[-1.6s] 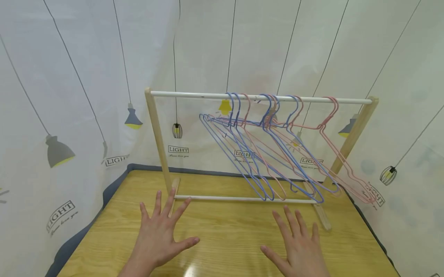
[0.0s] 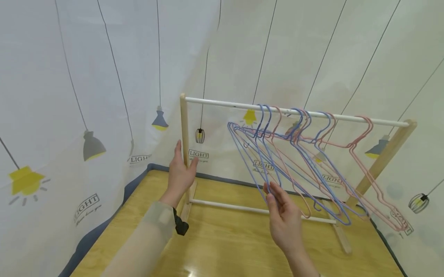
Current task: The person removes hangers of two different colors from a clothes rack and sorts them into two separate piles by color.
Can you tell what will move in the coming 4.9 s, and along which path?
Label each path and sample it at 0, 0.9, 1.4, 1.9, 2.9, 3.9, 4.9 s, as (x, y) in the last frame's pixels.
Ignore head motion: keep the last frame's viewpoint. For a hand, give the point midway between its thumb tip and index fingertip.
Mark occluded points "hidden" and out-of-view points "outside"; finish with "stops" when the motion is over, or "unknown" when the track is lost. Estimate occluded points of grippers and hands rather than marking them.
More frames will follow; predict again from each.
blue wire hanger: (253, 156) (249, 148) (246, 168) (254, 200) (229, 264) (230, 268) (230, 268)
right hand: (267, 186) (275, 181) (283, 202) (292, 228) (278, 271) (282, 266) (297, 228)

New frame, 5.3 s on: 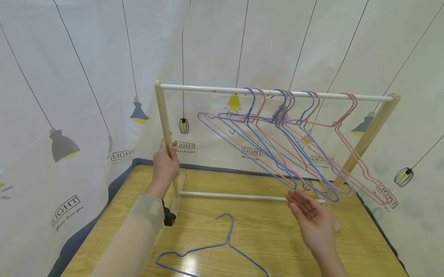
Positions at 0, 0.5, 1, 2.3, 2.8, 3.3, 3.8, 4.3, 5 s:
blue wire hanger: (248, 140) (238, 141) (243, 141) (241, 137) (248, 151) (252, 178) (249, 213) (249, 229) (230, 250)
right hand: (289, 194) (277, 188) (270, 172) (286, 165) (299, 176) (309, 200) (304, 225) (303, 244) (286, 257)

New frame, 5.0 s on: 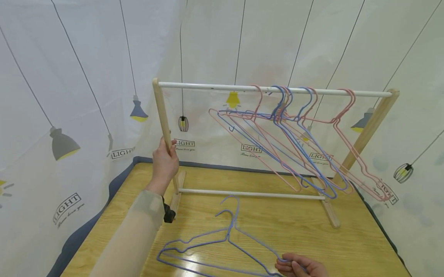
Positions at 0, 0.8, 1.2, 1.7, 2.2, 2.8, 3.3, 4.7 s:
blue wire hanger: (228, 246) (222, 251) (218, 252) stops
pink wire hanger: (255, 138) (255, 138) (255, 138) (255, 138) (255, 138) (254, 138) (251, 141) (262, 169)
right hand: (284, 253) (271, 257) (277, 252) (293, 216) (293, 189) (287, 174) (291, 170) (313, 194)

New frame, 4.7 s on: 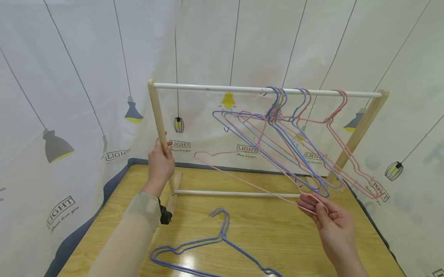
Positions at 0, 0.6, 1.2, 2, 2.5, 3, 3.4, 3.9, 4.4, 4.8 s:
pink wire hanger: (257, 169) (269, 212) (287, 228) (296, 240) stops
right hand: (308, 193) (322, 231) (340, 250) (349, 252) (359, 245) (338, 221) (327, 194) (312, 190) (298, 176) (300, 173)

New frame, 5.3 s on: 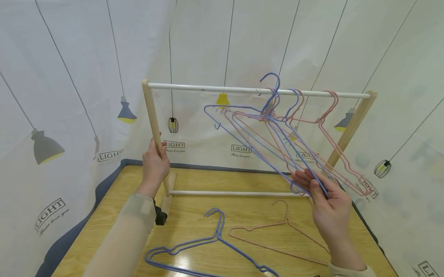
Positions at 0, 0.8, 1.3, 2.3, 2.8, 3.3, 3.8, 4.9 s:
blue hanger with small hooks: (265, 138) (252, 191) (230, 227) (213, 257) stops
right hand: (304, 173) (299, 217) (283, 243) (271, 244) (293, 215) (294, 199) (307, 196) (312, 183)

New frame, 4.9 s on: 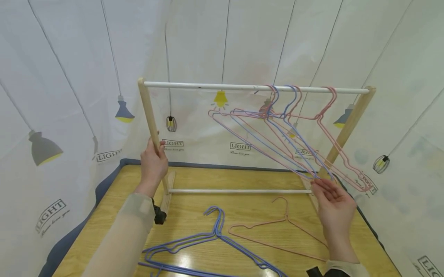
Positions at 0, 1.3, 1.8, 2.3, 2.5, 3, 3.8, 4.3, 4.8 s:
pink wire hanger: (263, 138) (256, 140) (258, 141) (255, 141) (257, 138) (266, 146) (289, 218) (292, 232) (291, 231)
right hand: (311, 180) (282, 175) (277, 171) (281, 168) (285, 167) (302, 179) (339, 236) (342, 248) (344, 244)

